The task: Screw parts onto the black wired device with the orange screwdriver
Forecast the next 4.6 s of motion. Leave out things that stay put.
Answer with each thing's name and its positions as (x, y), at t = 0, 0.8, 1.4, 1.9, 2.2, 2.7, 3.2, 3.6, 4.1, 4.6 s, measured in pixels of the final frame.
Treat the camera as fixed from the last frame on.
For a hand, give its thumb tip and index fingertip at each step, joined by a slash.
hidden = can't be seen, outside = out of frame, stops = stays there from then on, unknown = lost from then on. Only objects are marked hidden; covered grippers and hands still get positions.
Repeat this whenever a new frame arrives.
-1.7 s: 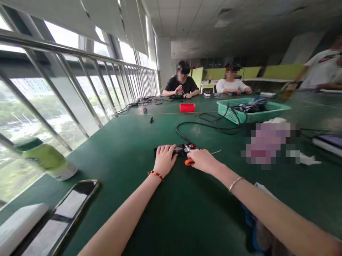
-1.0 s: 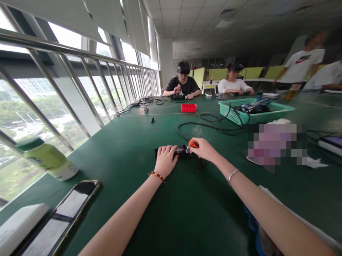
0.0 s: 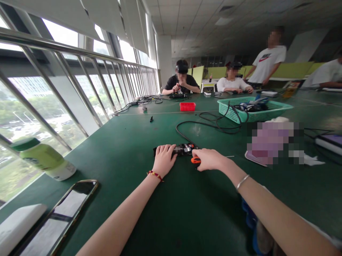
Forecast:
orange-handled screwdriver: (199, 160) (198, 151) (198, 149) (198, 148) (209, 137) (208, 138) (208, 137) (206, 136) (204, 135) (202, 136)
right hand: (200, 170)/(195, 163) (196, 154)/(192, 151) (195, 151)/(193, 150) (191, 150)/(195, 148) (213, 128)/(209, 134) (210, 130)/(208, 138) (210, 130)/(208, 138) (207, 133)/(207, 131) (202, 133)/(202, 133) (199, 132)/(201, 135)

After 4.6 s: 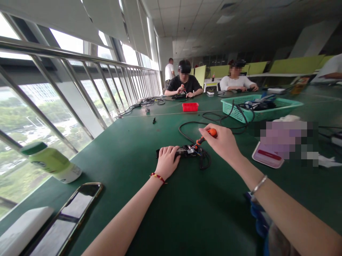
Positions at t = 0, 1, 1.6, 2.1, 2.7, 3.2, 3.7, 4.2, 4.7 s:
right hand: (202, 133)/(204, 136) (204, 136)/(205, 128) (203, 134)/(205, 130) (203, 136)/(205, 126) (202, 135)/(204, 129) (202, 136)/(204, 126) (201, 136)/(203, 130) (202, 137)/(204, 124) (202, 137)/(204, 126)

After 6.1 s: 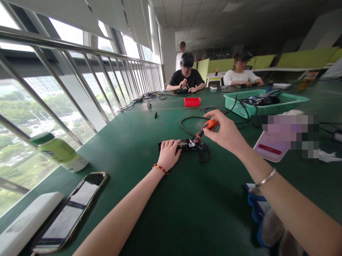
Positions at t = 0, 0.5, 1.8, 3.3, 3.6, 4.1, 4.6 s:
orange-handled screwdriver: (205, 129) (206, 133) (207, 130) (217, 147) (216, 148) (214, 150) (213, 149)
right hand: (204, 130)/(204, 120) (200, 130)/(201, 128) (209, 127)/(207, 120) (218, 145)/(217, 143) (219, 149)/(219, 147) (216, 152)/(218, 145) (216, 153)/(219, 143)

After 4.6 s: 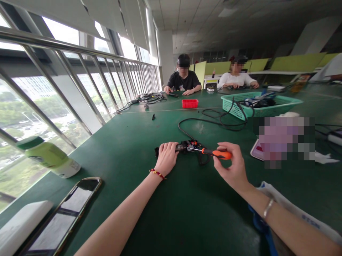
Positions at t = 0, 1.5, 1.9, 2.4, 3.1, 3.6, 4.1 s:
right hand: (215, 157)/(219, 146) (214, 157)/(217, 148) (213, 157)/(215, 150) (214, 156)/(213, 150) (212, 158)/(213, 153) (213, 160)/(213, 155) (218, 155)/(218, 156)

